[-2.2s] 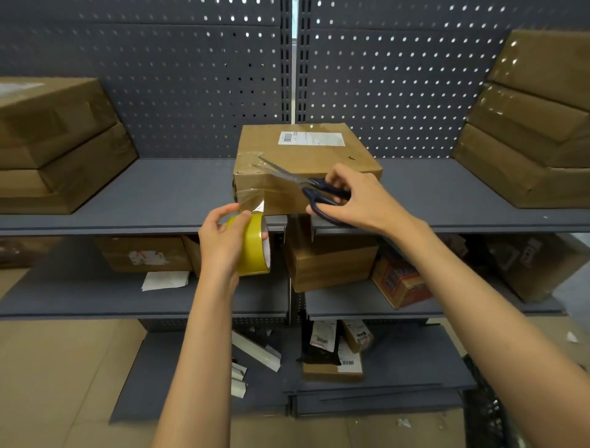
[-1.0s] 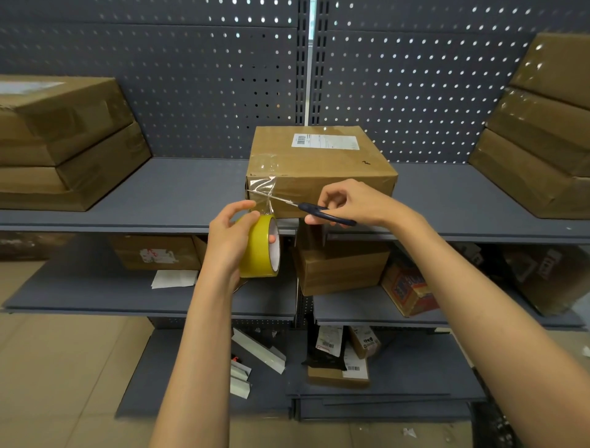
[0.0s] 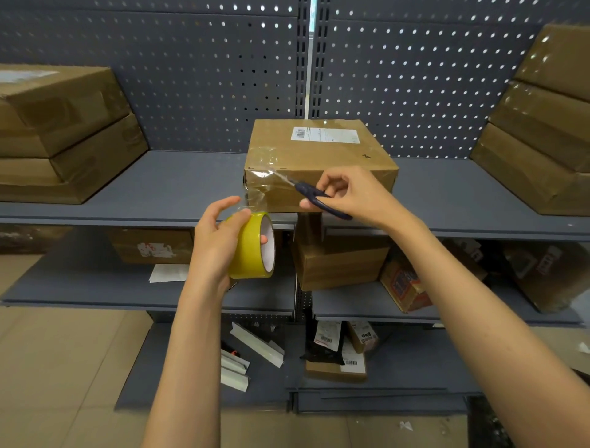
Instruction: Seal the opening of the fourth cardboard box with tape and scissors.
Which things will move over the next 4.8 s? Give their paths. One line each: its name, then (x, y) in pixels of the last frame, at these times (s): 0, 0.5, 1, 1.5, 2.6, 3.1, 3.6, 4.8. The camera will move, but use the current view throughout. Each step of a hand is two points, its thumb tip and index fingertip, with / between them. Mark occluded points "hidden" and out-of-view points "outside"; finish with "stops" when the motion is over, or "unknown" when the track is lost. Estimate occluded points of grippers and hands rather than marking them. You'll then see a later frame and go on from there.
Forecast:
yellow tape roll: (252, 245) (284, 238) (312, 236) (313, 235) (296, 233) (287, 268) (272, 240) (274, 245)
dark-handled scissors: (307, 191) (419, 166) (411, 202) (422, 208) stops
left hand: (250, 208)/(241, 193) (292, 202)/(273, 198) (321, 200)/(303, 202) (320, 201)/(302, 201) (305, 225)/(313, 229) (300, 228)/(305, 248) (275, 195)/(286, 212) (274, 208)/(284, 222)
right hand: (299, 205)/(316, 200) (420, 170)/(426, 175) (418, 204)/(425, 203) (329, 180)/(322, 164) (288, 170)/(288, 173) (268, 118)/(270, 125) (258, 125)/(261, 129) (252, 159)/(261, 142)

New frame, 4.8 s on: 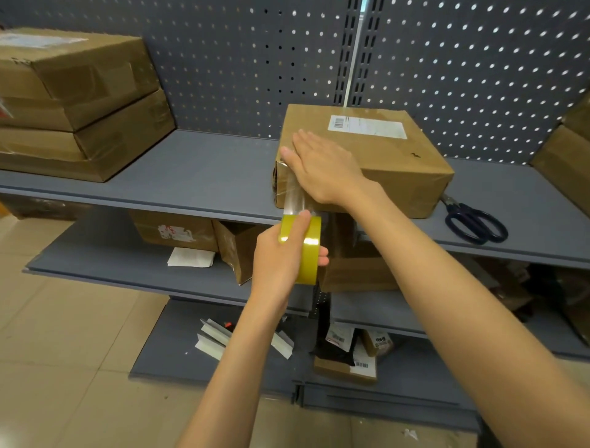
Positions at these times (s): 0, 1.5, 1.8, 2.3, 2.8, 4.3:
dark-handled scissors: (470, 220) (470, 220) (470, 220) (470, 220) (470, 220) (402, 181)
left hand: (306, 208)/(316, 225) (305, 221)/(290, 203) (302, 216)/(300, 200) (296, 214)/(297, 199) (294, 213)/(290, 199) (298, 216)/(293, 202)
right hand: (285, 149)/(295, 130) (286, 150)/(295, 131) (287, 149)/(296, 130) (285, 149)/(295, 132) (341, 139)/(334, 136) (379, 200)/(410, 184)

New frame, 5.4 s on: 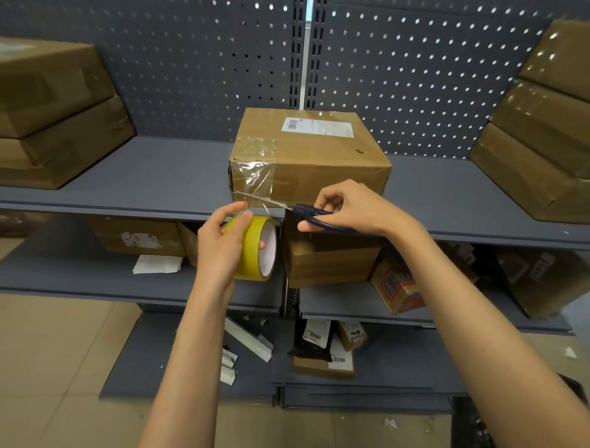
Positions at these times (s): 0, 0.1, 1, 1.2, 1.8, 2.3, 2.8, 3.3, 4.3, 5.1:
yellow tape roll: (254, 248) (254, 247) (268, 253) (280, 255) (325, 245) (356, 148) (154, 150) (135, 160) (108, 142) (108, 142)
dark-handled scissors: (302, 212) (304, 211) (335, 181) (392, 161) (405, 204) (410, 208) stops
left hand: (248, 209)/(245, 199) (249, 210)/(246, 199) (262, 210)/(261, 200) (275, 213)/(271, 199) (319, 209)/(300, 201) (313, 144)/(299, 107) (173, 168)/(162, 134) (192, 178)/(187, 157) (264, 155)/(270, 143) (257, 172)/(264, 135)
right hand: (297, 227)/(314, 222) (298, 227)/(317, 223) (321, 196)/(341, 196) (382, 167)/(395, 172) (411, 205)/(420, 209) (414, 140)/(416, 141) (303, 102)/(310, 103) (274, 110)/(282, 118) (262, 145)/(268, 136) (253, 172)/(270, 130)

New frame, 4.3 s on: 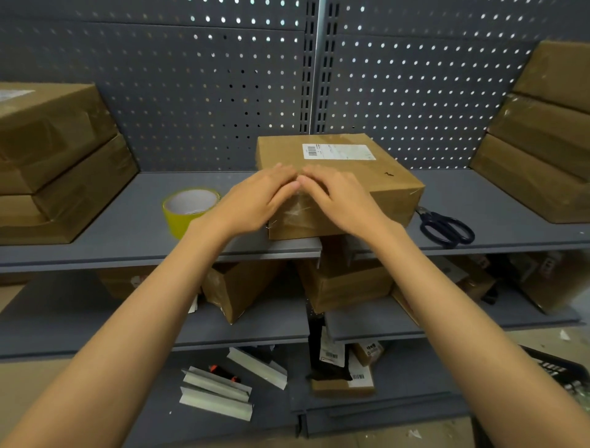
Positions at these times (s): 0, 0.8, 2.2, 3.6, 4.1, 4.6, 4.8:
flat cardboard box with white label: (336, 183) (336, 183) (336, 183) (350, 67) (315, 69) (313, 59) (294, 48)
left hand: (303, 188)/(300, 174) (293, 206)/(293, 166) (278, 183)/(266, 160) (323, 131)/(246, 139) (260, 140)/(257, 127) (228, 107)/(208, 117) (337, 119)/(268, 124)
right hand: (299, 178)/(298, 168) (289, 206)/(299, 161) (341, 191)/(347, 165) (373, 128)/(363, 128) (438, 107)/(422, 119) (410, 130)/(402, 138) (362, 143)/(388, 138)

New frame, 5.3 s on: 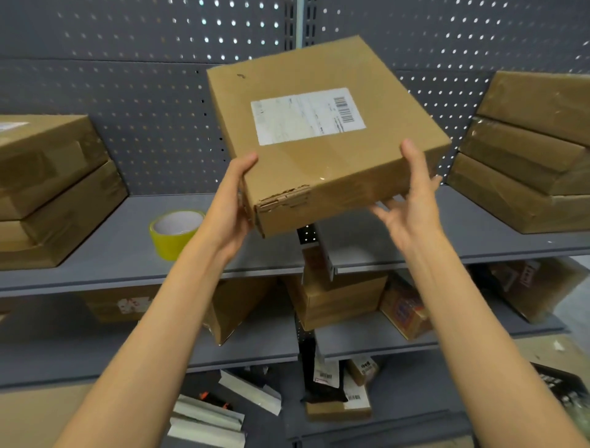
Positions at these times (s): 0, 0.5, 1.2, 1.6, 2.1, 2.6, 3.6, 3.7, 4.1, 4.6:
yellow tape roll: (177, 234) (177, 234) (177, 234) (177, 234) (177, 234) (177, 234) (187, 229) (185, 229) (186, 196) (256, 205)
flat cardboard box with white label: (324, 137) (320, 200) (316, 211) (323, 210) stops
left hand: (255, 155)/(272, 159) (258, 182)/(275, 195) (251, 199)/(246, 191) (263, 231)/(245, 202) (260, 229)/(244, 205) (254, 226)/(240, 216) (209, 235)/(189, 221) (207, 238)/(189, 225) (211, 203)/(191, 190) (275, 193)/(272, 190)
right hand: (398, 146)/(429, 172) (378, 199)/(404, 200) (357, 195)/(375, 173) (265, 229)/(266, 198) (264, 225)/(266, 201) (264, 223)/(261, 207) (280, 207)/(280, 205) (280, 206)/(281, 206) (294, 199)/(294, 199) (283, 155)/(269, 137)

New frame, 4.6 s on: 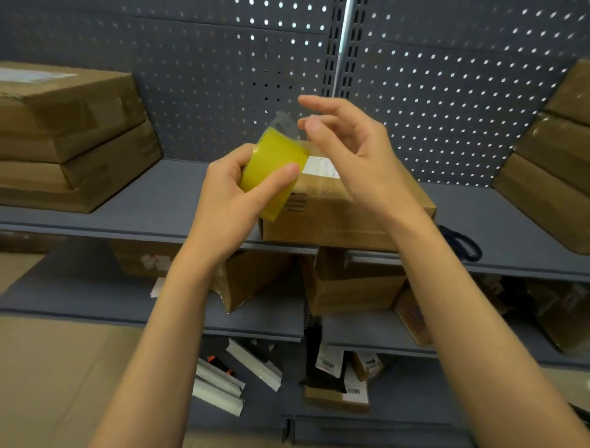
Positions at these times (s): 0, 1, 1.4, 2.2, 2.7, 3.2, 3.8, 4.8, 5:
yellow tape roll: (274, 173) (288, 247) (281, 283) (276, 256) (272, 251) (274, 252) (275, 289) stops
left hand: (295, 163)/(293, 160) (299, 225)/(303, 238) (288, 244)/(291, 266) (285, 215)/(292, 229) (277, 211)/(286, 225) (278, 215)/(289, 228) (279, 254)/(287, 278) (277, 255)/(252, 235) (277, 255)/(261, 233)
right hand: (310, 123)/(298, 102) (292, 167)/(290, 172) (274, 156)/(272, 160) (273, 157)/(272, 160) (273, 163)/(271, 167) (268, 149)/(275, 170) (256, 176)/(264, 157) stops

